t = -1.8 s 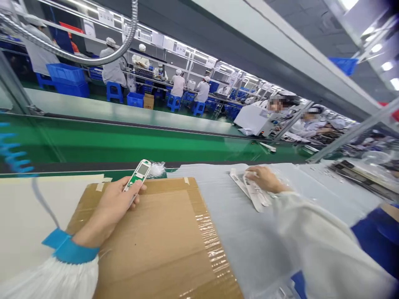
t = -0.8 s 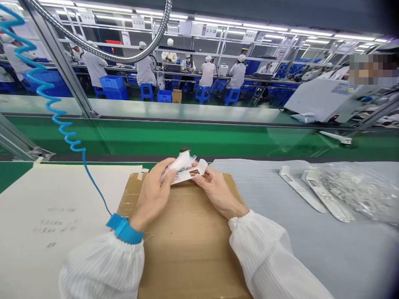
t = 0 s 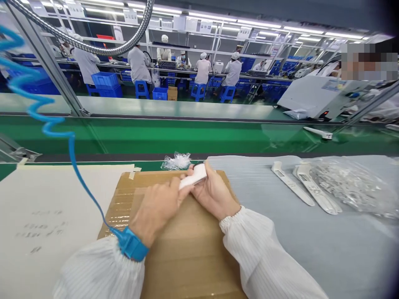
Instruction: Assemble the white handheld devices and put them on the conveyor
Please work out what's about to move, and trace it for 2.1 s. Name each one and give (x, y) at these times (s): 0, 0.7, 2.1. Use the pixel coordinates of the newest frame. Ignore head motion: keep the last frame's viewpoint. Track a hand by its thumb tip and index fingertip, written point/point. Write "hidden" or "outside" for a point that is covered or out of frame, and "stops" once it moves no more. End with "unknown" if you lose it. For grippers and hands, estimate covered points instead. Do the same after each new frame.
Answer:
white handheld device body: (193, 176) (187, 172) (137, 137)
white plastic front cover: (193, 179) (187, 174) (137, 135)
left hand: (190, 188)/(182, 186) (180, 183)/(180, 171) (163, 171)/(161, 171)
right hand: (203, 157)/(194, 168) (203, 157)/(197, 162) (197, 164)/(195, 164)

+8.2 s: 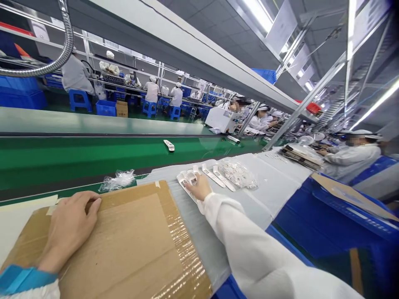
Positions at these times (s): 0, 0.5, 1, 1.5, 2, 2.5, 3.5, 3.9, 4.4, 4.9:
white handheld device body: (169, 145) (169, 145) (169, 145) (154, 144) (140, 208) (127, 194) (115, 184) (95, 186) (118, 189) (140, 199)
white plastic front cover: (187, 186) (178, 192) (178, 192) (178, 192) (178, 192) (178, 192) (127, 190) (103, 189) (116, 193) (136, 200)
white plastic front cover: (193, 180) (193, 189) stops
white plastic front cover: (198, 174) (204, 182) (202, 183) (200, 185) stops
left hand: (100, 198)/(100, 199) (100, 198)/(101, 200) (98, 198)/(103, 200) (100, 197)/(104, 199) (133, 203)/(137, 202) (111, 199)/(117, 198) (109, 192)/(110, 188) (103, 189)/(98, 194) (112, 196)/(114, 184) (134, 209)/(131, 197)
right hand: (186, 184)/(190, 179) (202, 171)/(205, 167) (163, 163)/(162, 161) (148, 147)/(151, 143) (144, 187)/(140, 182) (122, 200)/(129, 203) unknown

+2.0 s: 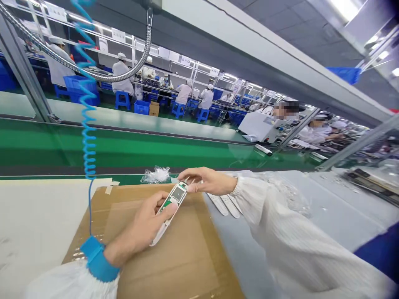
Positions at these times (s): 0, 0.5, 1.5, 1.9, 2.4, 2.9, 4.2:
white handheld device body: (171, 206) (161, 189) (154, 179) (138, 177) (157, 184) (175, 198) (162, 186)
white plastic front cover: (218, 203) (218, 203) (170, 189) (151, 183) (163, 189) (177, 199) (163, 187)
left hand: (176, 201)/(176, 201) (154, 193)/(157, 192) (157, 186)/(155, 183) (149, 182)/(144, 186) (156, 190)/(156, 179) (173, 207)/(168, 194) (162, 194)/(161, 183)
right hand: (186, 188)/(180, 181) (165, 195)/(170, 201) unknown

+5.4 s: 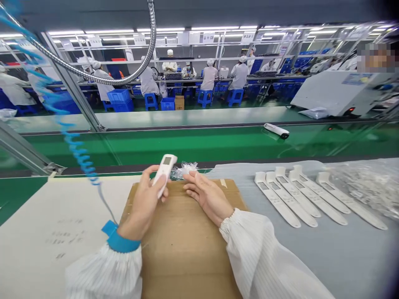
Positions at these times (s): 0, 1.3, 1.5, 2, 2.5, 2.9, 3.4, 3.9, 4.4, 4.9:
white handheld device body: (163, 174) (116, 150) stops
white plastic front cover: (163, 174) (116, 150) stops
left hand: (167, 176)/(165, 173) (179, 187)/(183, 185) (179, 187)/(182, 185) (176, 186)/(179, 185) (166, 182)/(168, 181) (168, 184)/(170, 184) stops
right hand: (194, 173)/(189, 172) (186, 185)/(186, 181) (186, 185)/(186, 181) (186, 189)/(187, 181) (185, 192)/(187, 181) (184, 193)/(187, 182) stops

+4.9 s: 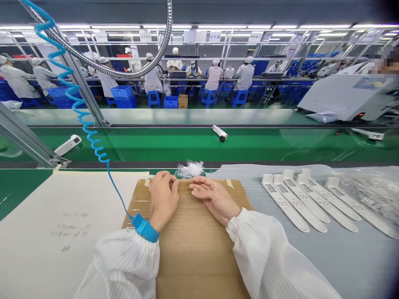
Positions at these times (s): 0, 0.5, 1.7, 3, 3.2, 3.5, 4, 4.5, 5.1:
white handheld device body: (219, 133) (219, 133) (219, 133) (174, 150) (183, 176) (187, 183) (180, 178) (160, 170) (167, 169)
white plastic front cover: (286, 203) (286, 203) (286, 203) (286, 203) (286, 203) (286, 203) (286, 203) (286, 203) (238, 185)
left hand: (174, 182)/(177, 183) (162, 159)/(179, 157) (186, 180)/(179, 168) (178, 177)/(170, 159) (186, 180)/(188, 167) (194, 186)/(198, 177) (187, 183)/(186, 176) (173, 171)/(172, 171) (184, 172)/(179, 168)
right hand: (192, 194)/(194, 181) (192, 193)/(194, 181) (192, 193)/(194, 181) (189, 140)/(186, 146) (202, 154)/(200, 170) (208, 174)/(207, 173) (199, 177)/(201, 184) (221, 167)/(217, 168) (234, 156)/(236, 160)

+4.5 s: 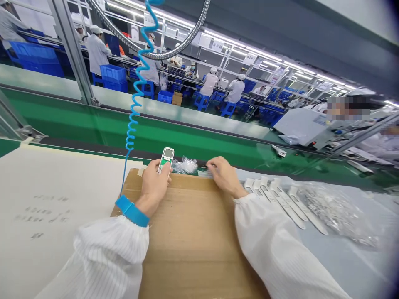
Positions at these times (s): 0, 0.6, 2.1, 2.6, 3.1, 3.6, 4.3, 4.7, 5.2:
white handheld device body: (166, 160) (175, 159) (218, 187) (197, 177) (206, 175) (196, 174) (193, 170) (131, 135) (127, 133)
white plastic front cover: (249, 186) (234, 183) (218, 189) (197, 179) (206, 177) (195, 173) (192, 169) (131, 134) (127, 132)
left hand: (172, 163)/(169, 164) (184, 166)/(178, 162) (208, 200)/(200, 189) (202, 183)/(199, 168) (200, 185)/(196, 167) (184, 168)/(189, 185) (180, 166)/(178, 174) (134, 149)/(134, 145) (146, 155)/(142, 148)
right hand: (213, 167)/(209, 167) (232, 157)/(230, 162) (220, 164)/(216, 176) (203, 168)/(192, 170) (213, 165)/(205, 168) (210, 165)/(197, 167) (204, 169)/(198, 163) (198, 175)/(197, 168) (196, 181)/(197, 170)

